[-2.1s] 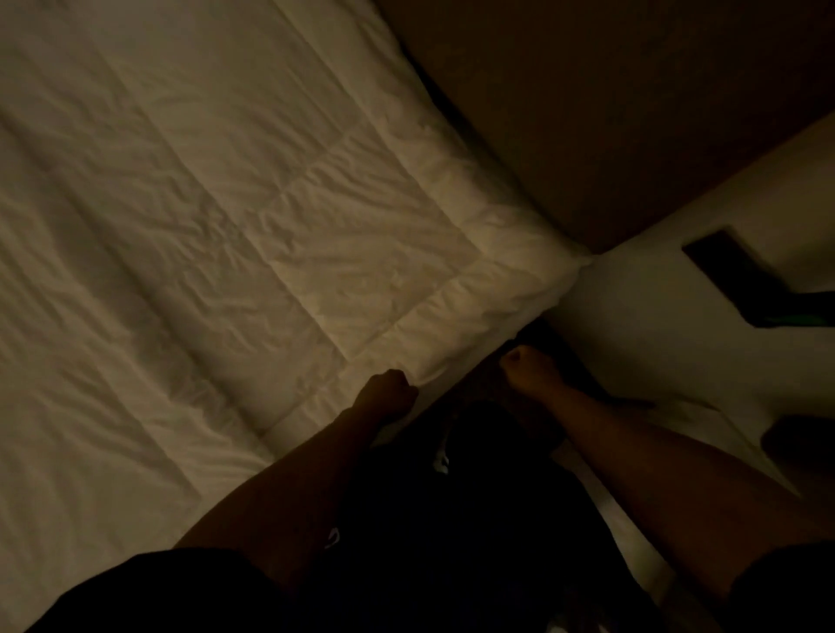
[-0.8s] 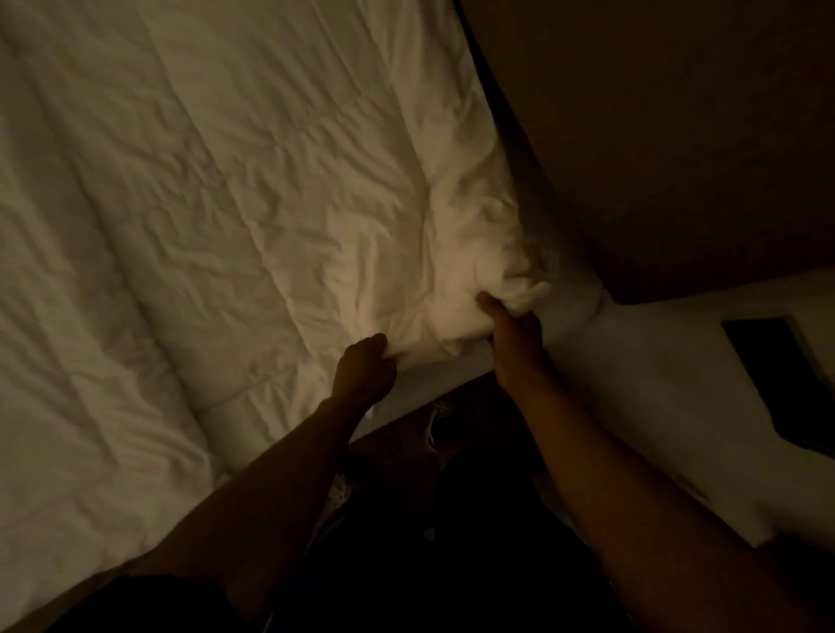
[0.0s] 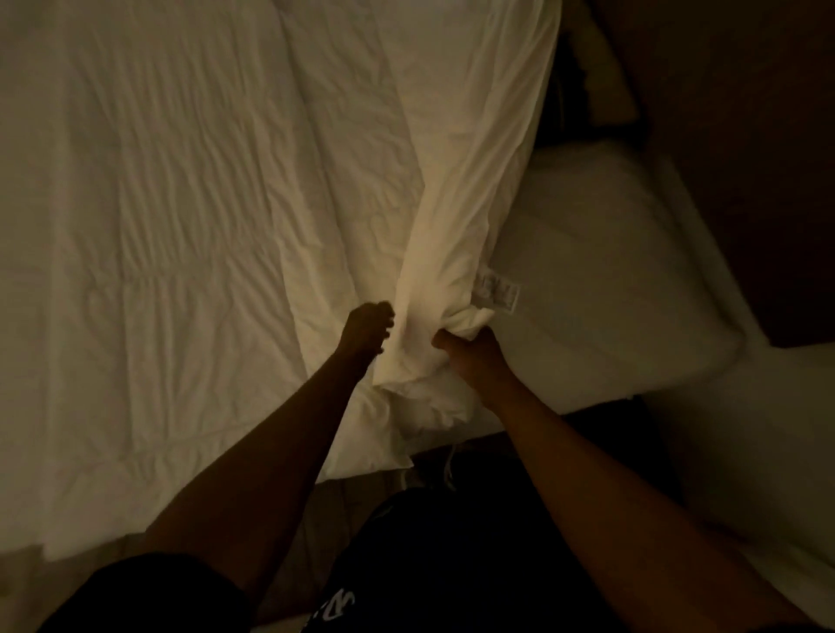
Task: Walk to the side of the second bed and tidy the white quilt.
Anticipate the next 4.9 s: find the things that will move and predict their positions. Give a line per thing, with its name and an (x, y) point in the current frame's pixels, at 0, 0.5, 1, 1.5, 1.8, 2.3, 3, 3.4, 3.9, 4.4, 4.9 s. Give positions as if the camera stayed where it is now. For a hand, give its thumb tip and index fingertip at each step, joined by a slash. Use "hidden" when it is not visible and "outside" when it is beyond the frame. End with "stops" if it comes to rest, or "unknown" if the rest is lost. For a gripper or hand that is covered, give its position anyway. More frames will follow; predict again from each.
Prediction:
white quilt: (267, 222) (269, 183) (154, 217) (93, 265) (45, 297) (138, 330) (159, 329) (167, 331) (180, 331) (177, 338) (182, 343)
left hand: (397, 312)/(399, 319) (397, 242)/(387, 242) (198, 311)/(210, 304) (10, 397)/(24, 390) outside (3, 468)/(18, 480) (35, 526)/(65, 540) (151, 483)/(180, 480) (106, 486)/(117, 473) (76, 504)/(113, 504) (31, 539)/(45, 533)
right hand: (427, 336)/(445, 314) (386, 333)/(402, 303) (201, 378)/(221, 338) (13, 489)/(25, 430) outside (11, 561)/(43, 502) (260, 476)/(268, 430) (314, 476)/(341, 422) (371, 450)/(383, 440) (320, 458)/(340, 405) (371, 463)/(362, 425)

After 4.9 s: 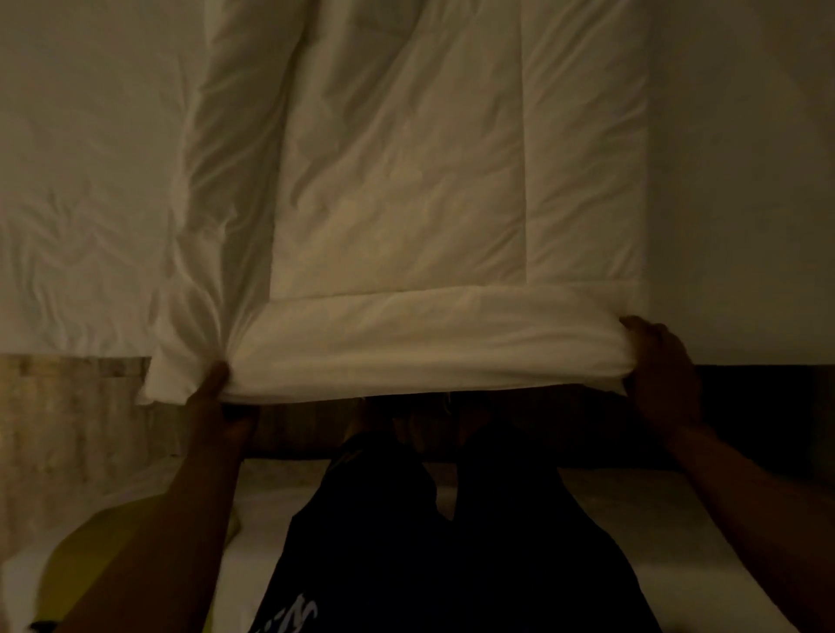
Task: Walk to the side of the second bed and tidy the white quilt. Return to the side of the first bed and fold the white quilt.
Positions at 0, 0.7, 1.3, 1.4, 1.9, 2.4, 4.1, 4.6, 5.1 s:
white quilt: (417, 157) (428, 158) (420, 91) (417, 75) (434, 53) (434, 71) (387, 151) stops
left hand: (230, 361)/(234, 354) (201, 340)/(205, 374) (255, 300)/(206, 293) (260, 271)/(208, 259) (255, 56)/(217, 55) (191, 96)/(194, 134) (64, 545)/(48, 565) outside outside
right hand: (630, 372)/(629, 325) (608, 368)/(612, 339) (614, 333)/(614, 308) (559, 305)/(569, 274) (382, 228)/(392, 181) (350, 224)/(369, 184) (105, 457)/(131, 452) outside/(11, 413) outside

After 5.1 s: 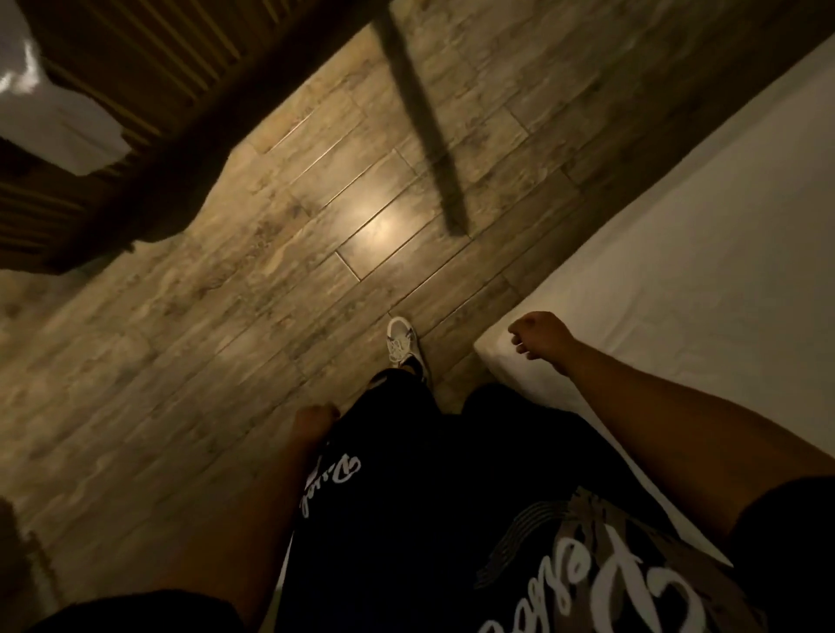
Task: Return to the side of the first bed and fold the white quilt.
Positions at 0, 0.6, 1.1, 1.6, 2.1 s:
left hand: (333, 407)/(336, 414) (410, 157)/(410, 170) (482, 37)/(472, 56) outside outside
right hand: (514, 329)/(511, 336) (555, 264)/(556, 263) (723, 60)/(712, 66) outside/(823, 68) outside

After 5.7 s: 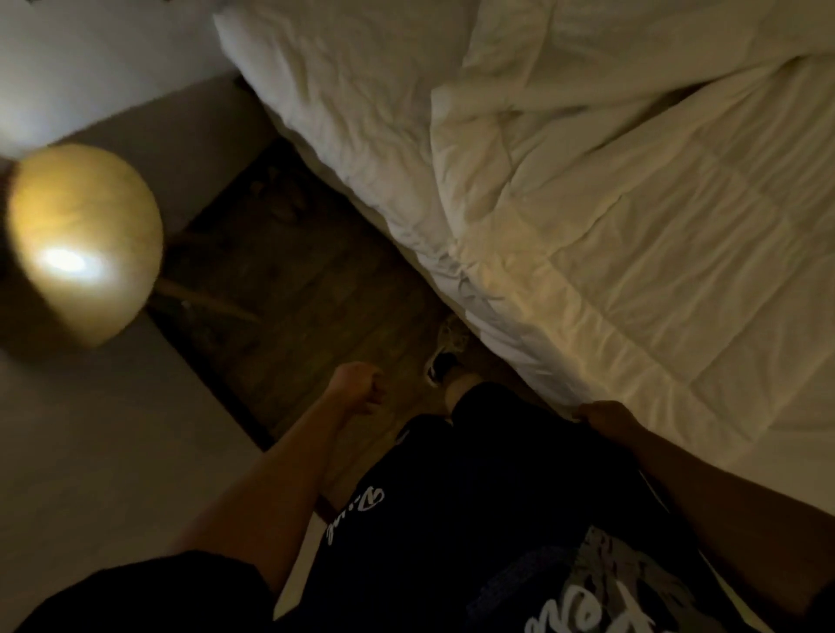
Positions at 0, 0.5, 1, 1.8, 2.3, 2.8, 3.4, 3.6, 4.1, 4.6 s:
white quilt: (665, 196) (665, 196) (665, 196) (662, 161) (716, 148) (742, 171) (742, 187) (711, 204) (686, 226) (720, 205)
left hand: (372, 370)/(379, 377) (297, 276)/(299, 286) (406, 91)/(401, 105) (507, 52)/(499, 58) (542, 37)/(539, 43) (571, 141)/(603, 97) (493, 234)/(506, 197) (465, 245)/(486, 215) (465, 225)/(474, 207) (454, 269)/(458, 254)
right hand: (566, 406)/(571, 410) (495, 201)/(493, 209) (497, 74)/(491, 89) (522, 13)/(548, 31) outside (671, 27)/(669, 31) (760, 362)/(759, 355) (675, 375)/(700, 391) (720, 401)/(681, 426) (775, 501)/(734, 486)

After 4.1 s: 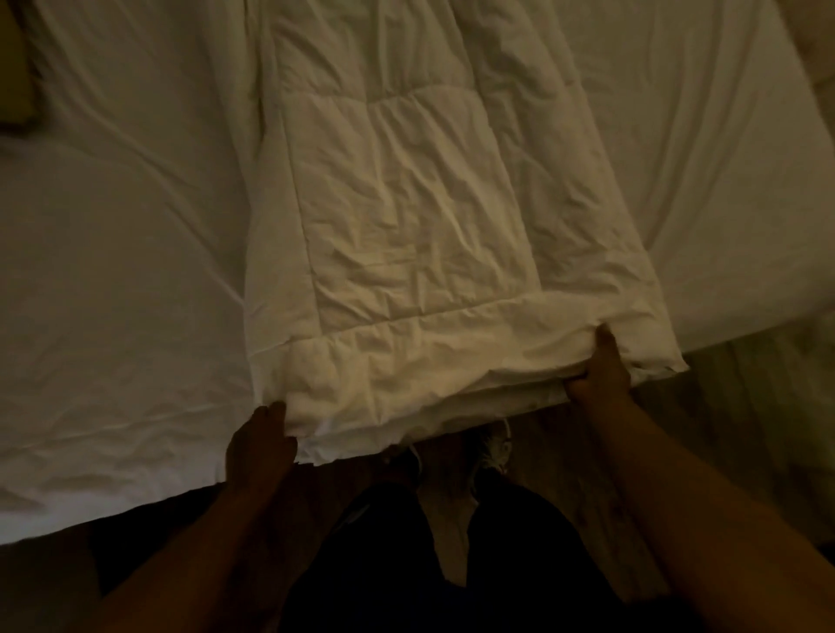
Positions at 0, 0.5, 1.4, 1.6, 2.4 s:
white quilt: (424, 183) (433, 160) (442, 196) (444, 209) (444, 240)
left hand: (287, 435)/(276, 406) (323, 511)/(311, 486) (388, 395)/(343, 364) (390, 375)/(352, 346) (348, 445)/(347, 469)
right hand: (609, 315)/(611, 345) (735, 349)/(694, 352) (583, 329)/(604, 300) (579, 306)/(598, 271) (631, 365)/(632, 374)

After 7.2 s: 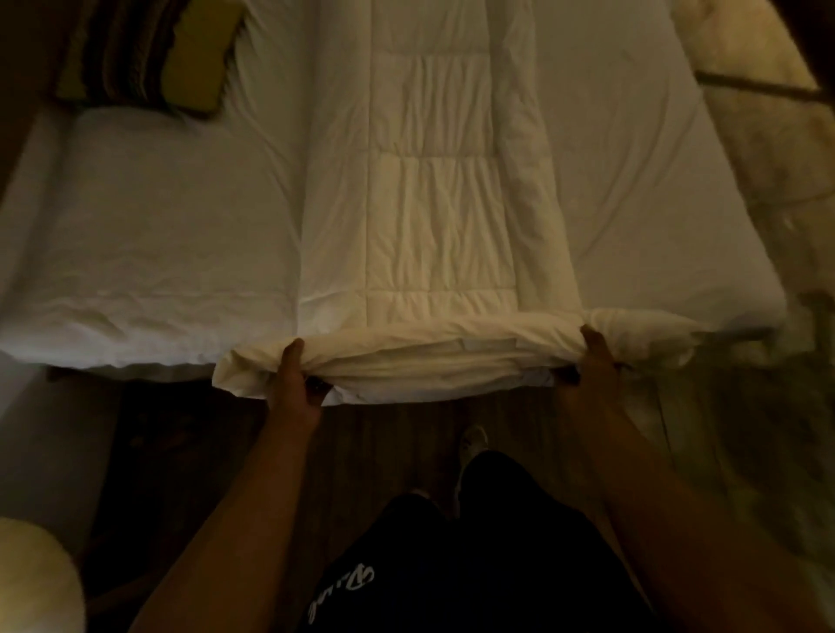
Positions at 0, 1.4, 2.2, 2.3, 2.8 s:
white quilt: (437, 196) (427, 76) (436, 147) (437, 149) (436, 139)
left hand: (303, 332)/(297, 339) (338, 30)/(324, 51) (393, 136)/(379, 114) (393, 136)/(379, 116) (369, 175)/(353, 155)
right hand: (569, 327)/(589, 331) (528, 35)/(532, 41) (484, 128)/(491, 110) (483, 130)/(490, 112) (508, 155)/(519, 135)

